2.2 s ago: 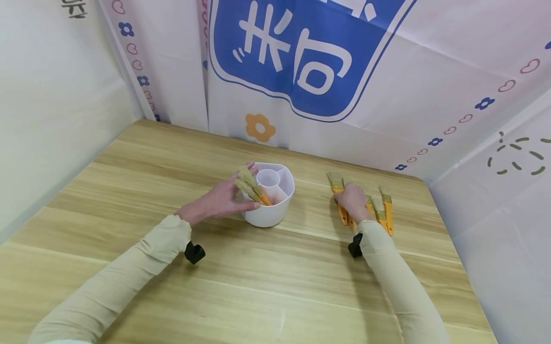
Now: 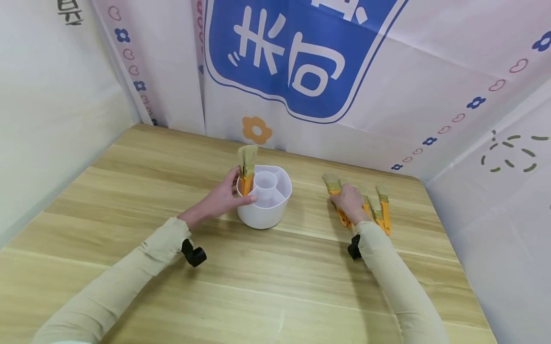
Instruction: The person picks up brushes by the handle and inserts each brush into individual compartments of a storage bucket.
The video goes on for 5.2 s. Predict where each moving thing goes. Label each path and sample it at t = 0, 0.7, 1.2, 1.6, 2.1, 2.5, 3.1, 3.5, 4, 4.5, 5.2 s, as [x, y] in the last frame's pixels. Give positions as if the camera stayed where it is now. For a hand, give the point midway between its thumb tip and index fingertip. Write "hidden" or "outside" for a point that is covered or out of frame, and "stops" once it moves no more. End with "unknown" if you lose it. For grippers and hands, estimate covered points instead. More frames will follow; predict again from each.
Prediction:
wide orange-handled paintbrush: [336, 198] [334, 200] [332, 199] [328, 198] [323, 194] [322, 190] [320, 189] [321, 187] [321, 187] [312, 183] [304, 177]
right hand: [329, 199] [327, 201] [325, 202] [321, 202] [316, 199] [314, 196] [313, 192] [313, 192] [312, 191] [304, 189] [296, 184]

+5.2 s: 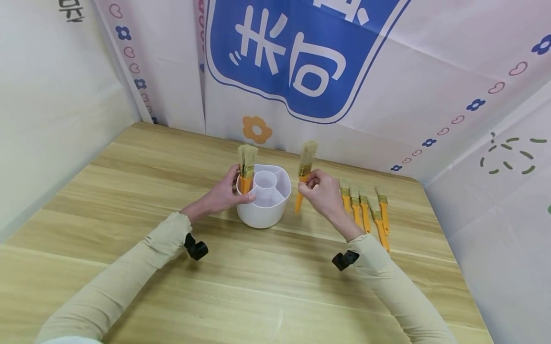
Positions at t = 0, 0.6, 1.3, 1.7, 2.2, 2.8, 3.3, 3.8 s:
wide orange-handled paintbrush: [304, 177] [298, 171] [291, 166] [282, 162] [269, 174] [259, 185] [258, 191] [258, 192]
right hand: [296, 184] [290, 179] [282, 173] [273, 171] [261, 183] [250, 196] [251, 198] [254, 203]

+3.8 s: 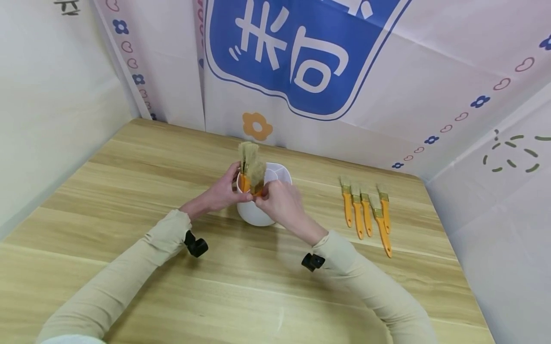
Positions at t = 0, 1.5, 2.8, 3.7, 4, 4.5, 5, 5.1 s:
right hand: [254, 202] [253, 188] [301, 189] [323, 197] [330, 198] [337, 199] stops

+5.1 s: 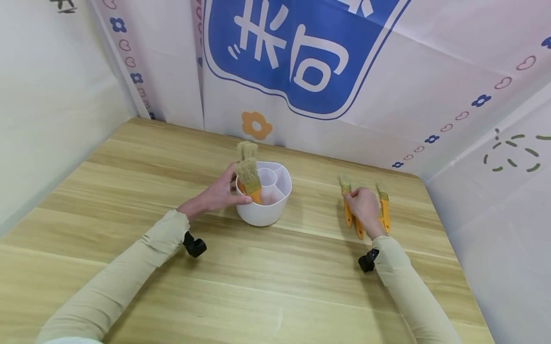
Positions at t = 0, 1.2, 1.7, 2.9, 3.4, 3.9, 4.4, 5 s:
narrow orange-handled paintbrush: [347, 200] [345, 200] [346, 195] [343, 191] [337, 191] [329, 189] [323, 188] [314, 189]
right hand: [339, 197] [338, 198] [339, 199] [335, 191] [327, 191] [320, 190] [314, 190] [306, 191]

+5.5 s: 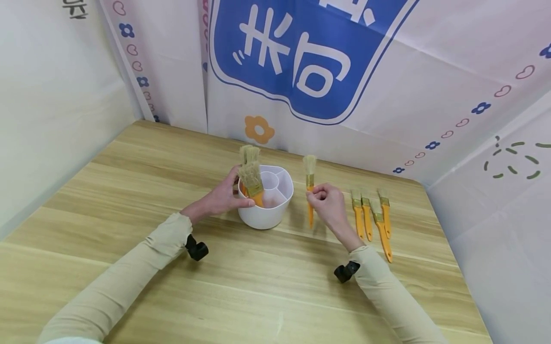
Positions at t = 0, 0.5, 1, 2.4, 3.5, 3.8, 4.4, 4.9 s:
narrow orange-handled paintbrush: [310, 191] [306, 191] [302, 191] [292, 190] [281, 173] [282, 167] [277, 177] [269, 191]
right hand: [302, 194] [298, 195] [294, 196] [284, 196] [273, 178] [275, 172] [270, 183] [265, 196]

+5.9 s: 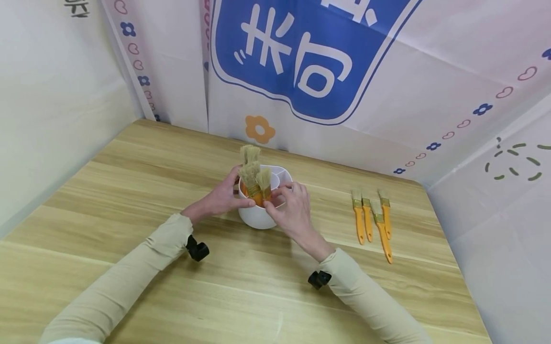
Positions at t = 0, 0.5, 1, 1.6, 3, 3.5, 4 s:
right hand: [261, 201] [276, 193] [301, 194] [316, 197] [343, 204] [351, 206] [353, 211]

